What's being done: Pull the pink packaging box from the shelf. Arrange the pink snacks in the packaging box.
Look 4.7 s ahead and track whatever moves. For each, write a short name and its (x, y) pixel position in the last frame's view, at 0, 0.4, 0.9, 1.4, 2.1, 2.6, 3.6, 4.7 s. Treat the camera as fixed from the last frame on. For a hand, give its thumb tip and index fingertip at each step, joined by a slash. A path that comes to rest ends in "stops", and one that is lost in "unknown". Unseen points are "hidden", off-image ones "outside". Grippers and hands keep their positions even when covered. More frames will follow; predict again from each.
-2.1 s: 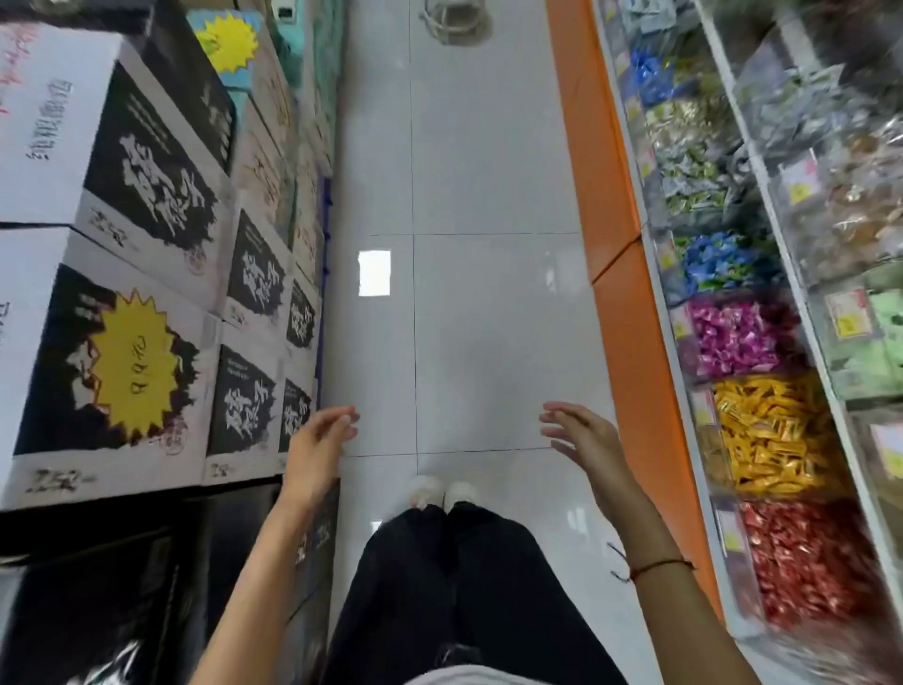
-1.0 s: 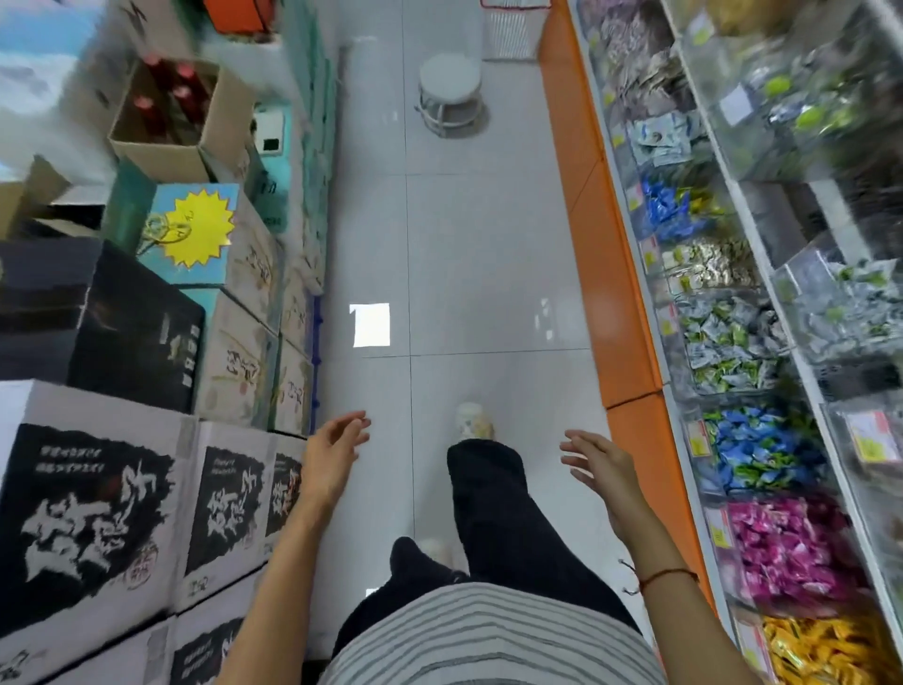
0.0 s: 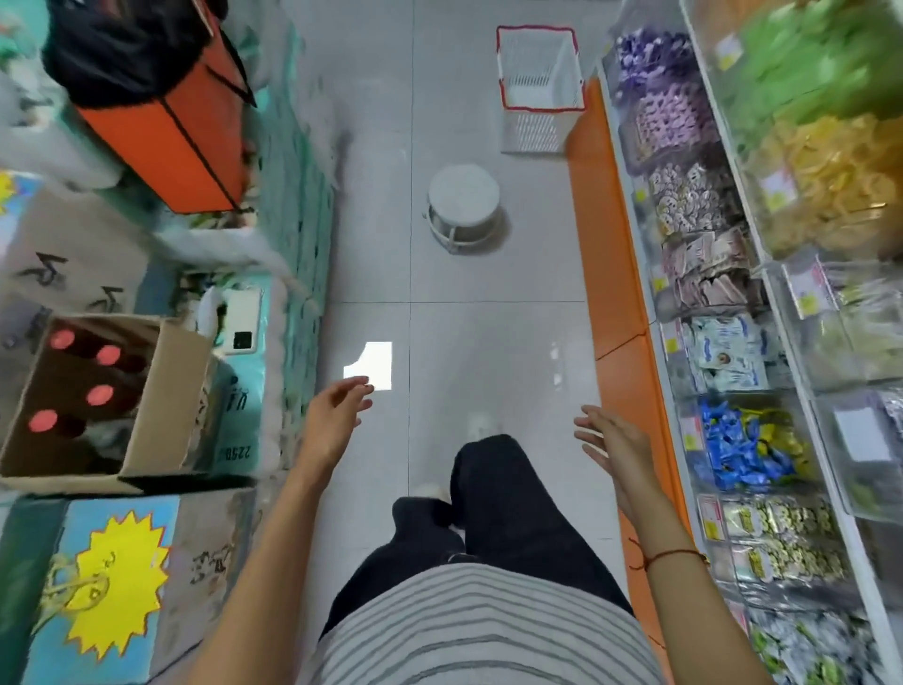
clear plastic box of pink snacks: (670, 121) (670, 121) (670, 121) (670, 121) (651, 141) (670, 137) (659, 118) (636, 126)
left hand: (364, 384)/(370, 378) (409, 215)/(413, 216) (445, 63)/(449, 67) outside (646, 92)/(650, 86) (649, 97)/(650, 99) (662, 66)/(649, 76) (639, 88)/(648, 90)
right hand: (588, 413)/(580, 409) (588, 229)/(580, 229) (583, 104)/(577, 100) (664, 70)/(661, 60) (660, 124)/(680, 135) (661, 151)/(676, 148) (676, 124)/(673, 130) (678, 104)/(688, 102)

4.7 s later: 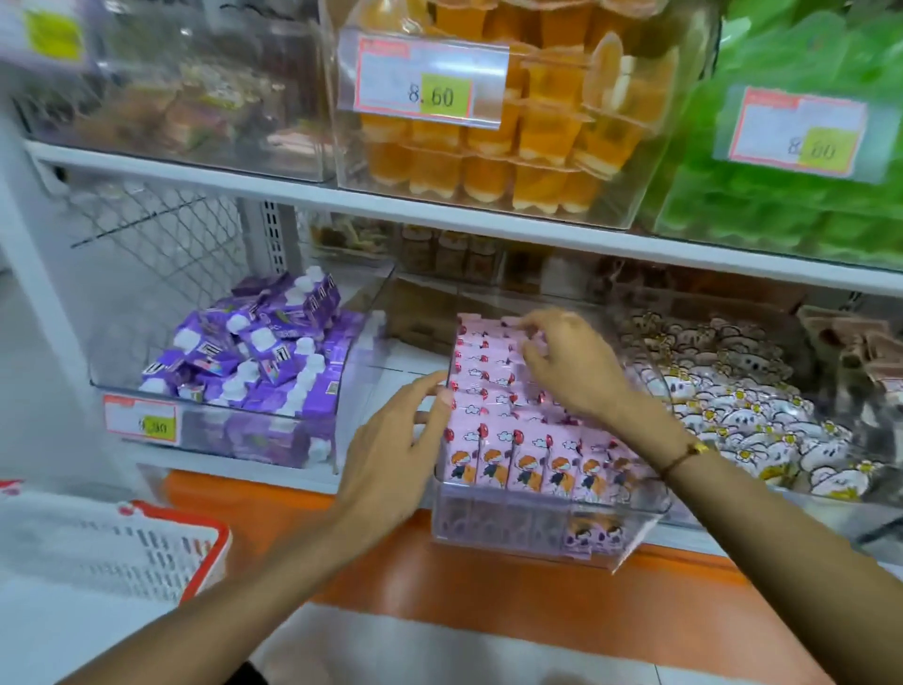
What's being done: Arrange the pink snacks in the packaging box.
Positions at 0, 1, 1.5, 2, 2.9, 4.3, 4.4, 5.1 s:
pink cartoon snack packet: hidden (512, 312) (505, 418) (500, 355) (509, 366) (516, 344) (483, 322) (469, 304)
left hand: (446, 394)/(457, 376) (440, 343)/(437, 316) (503, 429)/(504, 398) (513, 377)/(493, 355) (504, 375)/(517, 354) (479, 365)/(486, 316) (459, 337)/(459, 295) (478, 308)/(475, 280)
right hand: (524, 338)/(516, 320) (560, 276)/(558, 285) (544, 368)/(528, 372) (513, 346)/(500, 336) (528, 357)/(530, 325) (556, 335)/(539, 339) (534, 329)/(539, 317) (509, 387)/(508, 353)

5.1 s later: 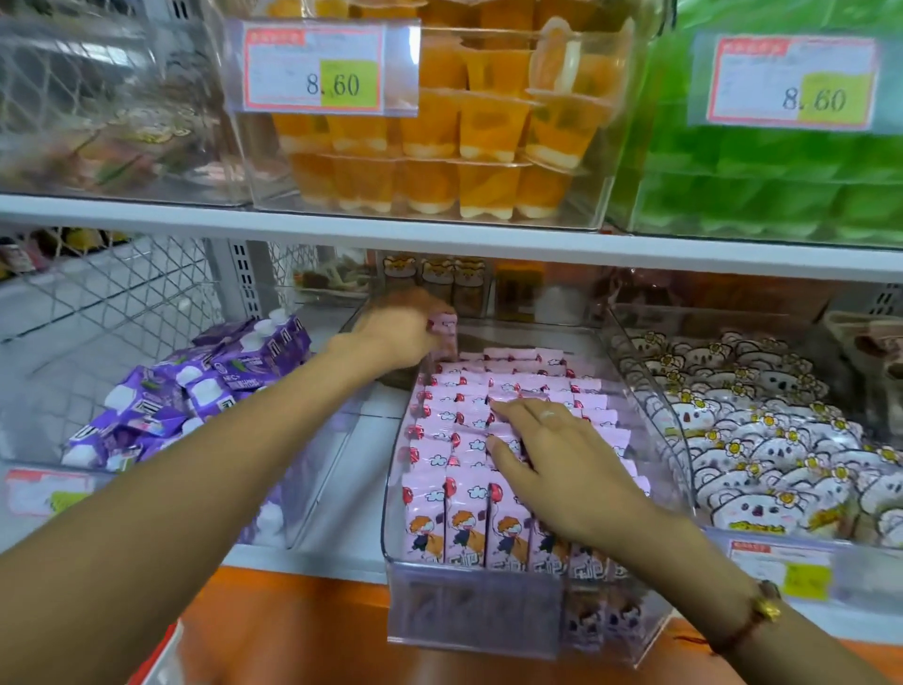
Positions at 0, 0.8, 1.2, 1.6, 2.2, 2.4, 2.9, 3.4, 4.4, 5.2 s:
pink cartoon snack packet: hidden hidden (452, 363) (454, 331) (487, 414) (465, 412) (472, 398) (465, 394) (467, 392) (465, 384)
left hand: (452, 340)/(450, 310) (408, 440)/(413, 395) (409, 421)/(413, 406) (401, 414)/(406, 410) (457, 435)/(466, 401) (443, 418)/(454, 405) (500, 454)/(464, 389) (480, 442)/(457, 388) (461, 420)/(459, 378) (456, 424)/(451, 353)
right hand: (486, 430)/(487, 389) (450, 363)/(443, 339) (452, 356)/(453, 363) (464, 297)/(466, 299) (527, 351)/(515, 347) (513, 360)/(483, 361) (478, 381)/(483, 352) (466, 399)/(479, 371) (487, 385)/(479, 348) (490, 395)/(484, 366)

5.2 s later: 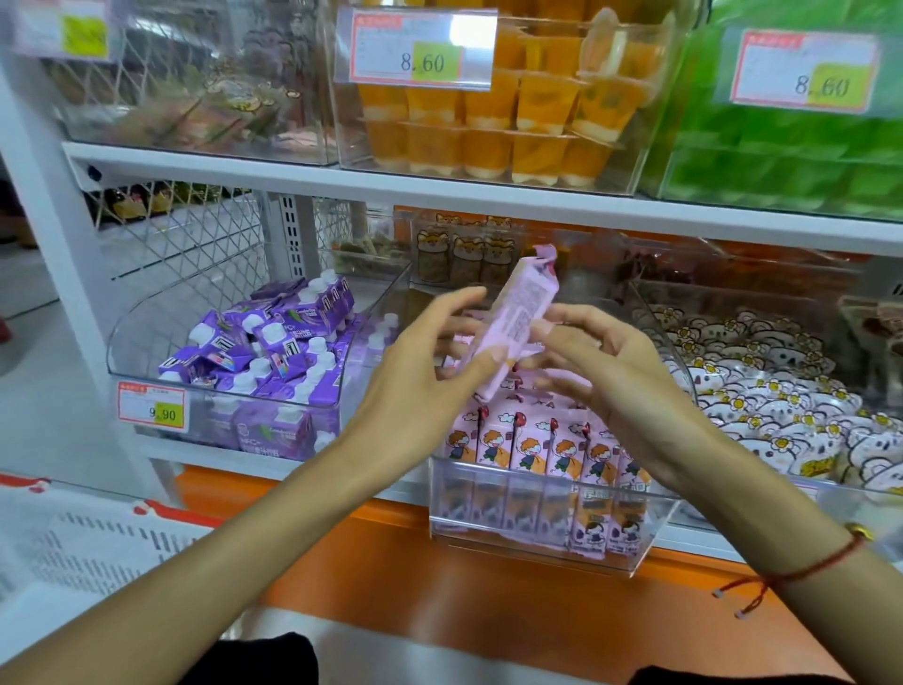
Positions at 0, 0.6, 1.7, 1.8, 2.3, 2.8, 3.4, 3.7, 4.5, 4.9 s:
pink cartoon snack packet: (511, 319) (569, 317) hidden hidden hidden hidden hidden hidden hidden hidden
pink cartoon snack packet: hidden hidden hidden hidden hidden (474, 280) (497, 341) (514, 345) (510, 324) (505, 345)
left hand: (503, 349)/(500, 292) (436, 337)/(447, 319) (447, 332)/(447, 314) (456, 309)/(465, 295) (482, 333)/(478, 326) (450, 245)/(447, 249) (457, 306)/(450, 283) (493, 364)/(510, 338) (503, 357)/(503, 317) (492, 330)/(509, 353)
right hand: (532, 327)/(525, 308) (577, 312)/(578, 315) (503, 358)/(494, 333) (504, 365)/(496, 344) (505, 361)/(495, 338) (506, 358)/(495, 341) (481, 344)/(479, 332) (510, 341)/(496, 340) (511, 336)/(518, 314) (522, 318)/(511, 313)

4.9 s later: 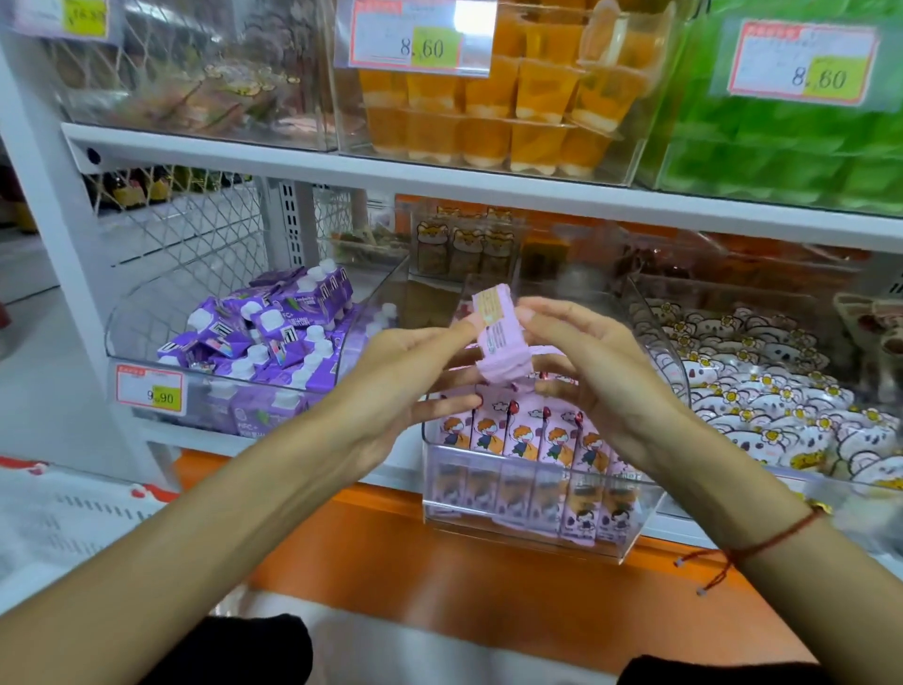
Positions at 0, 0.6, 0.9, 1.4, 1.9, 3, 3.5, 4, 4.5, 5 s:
pink cartoon snack packet: (499, 333) (488, 315) (491, 317) (510, 319) (537, 291) hidden hidden hidden hidden hidden
pink cartoon snack packet: hidden hidden hidden hidden hidden hidden hidden (501, 290) (512, 353) (513, 352)
left hand: (487, 318)/(504, 340) (480, 355)/(487, 308) (493, 350)/(485, 306) (500, 354)/(487, 321) (447, 362)/(450, 339) (453, 379)/(455, 350) (445, 374)/(465, 342) (449, 369)/(443, 348) (504, 362)/(515, 330) (508, 352)/(500, 343)
right hand: (517, 306)/(506, 302) (498, 345)/(502, 296) (496, 316)/(525, 298) (521, 320)/(510, 276) (544, 274)/(561, 284) (473, 322)/(470, 334) (464, 337)/(473, 345) (524, 252)/(524, 265) (553, 297)/(539, 302) (535, 313)/(509, 325)

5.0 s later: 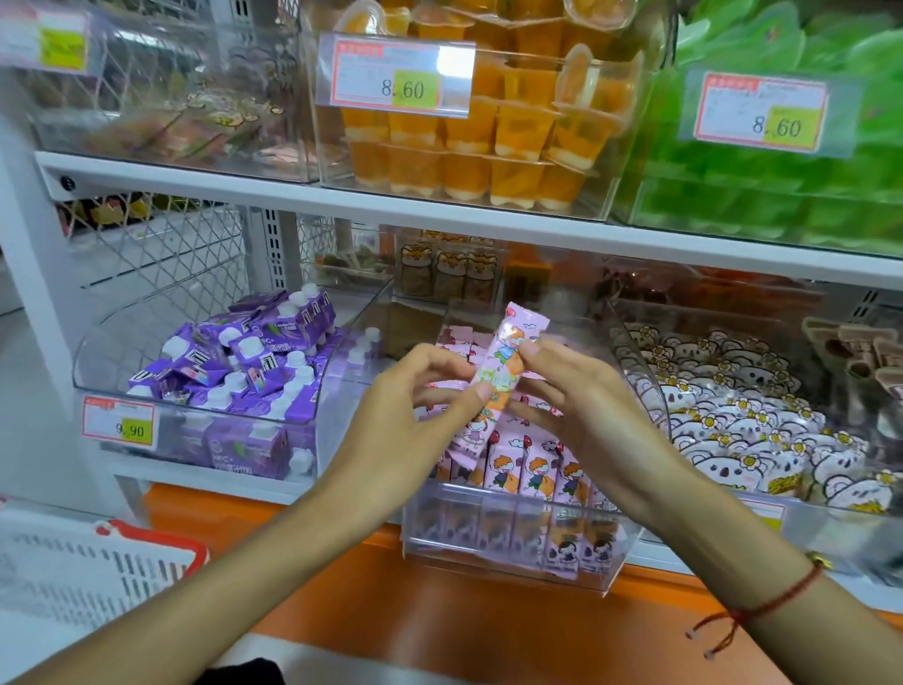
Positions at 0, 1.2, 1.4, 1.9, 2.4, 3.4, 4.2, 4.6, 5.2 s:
pink cartoon snack packet: (495, 384) (507, 341) (495, 339) (503, 385) (483, 349) (428, 294) hidden hidden hidden
left hand: (490, 385)/(481, 376) (511, 364)/(493, 325) (500, 375)/(490, 333) (490, 359)/(502, 372) (481, 380)/(470, 338) (424, 299)/(418, 260) (449, 331)/(439, 295) (424, 399)/(442, 376) (426, 316)/(429, 284)
right hand: (516, 345)/(491, 357) (511, 346)/(500, 325) (498, 350)/(506, 322) (501, 343)/(496, 360) (483, 384)/(497, 339) (480, 366)/(478, 343) (482, 362)/(473, 344) (456, 368)/(455, 390) (494, 284)/(491, 295)

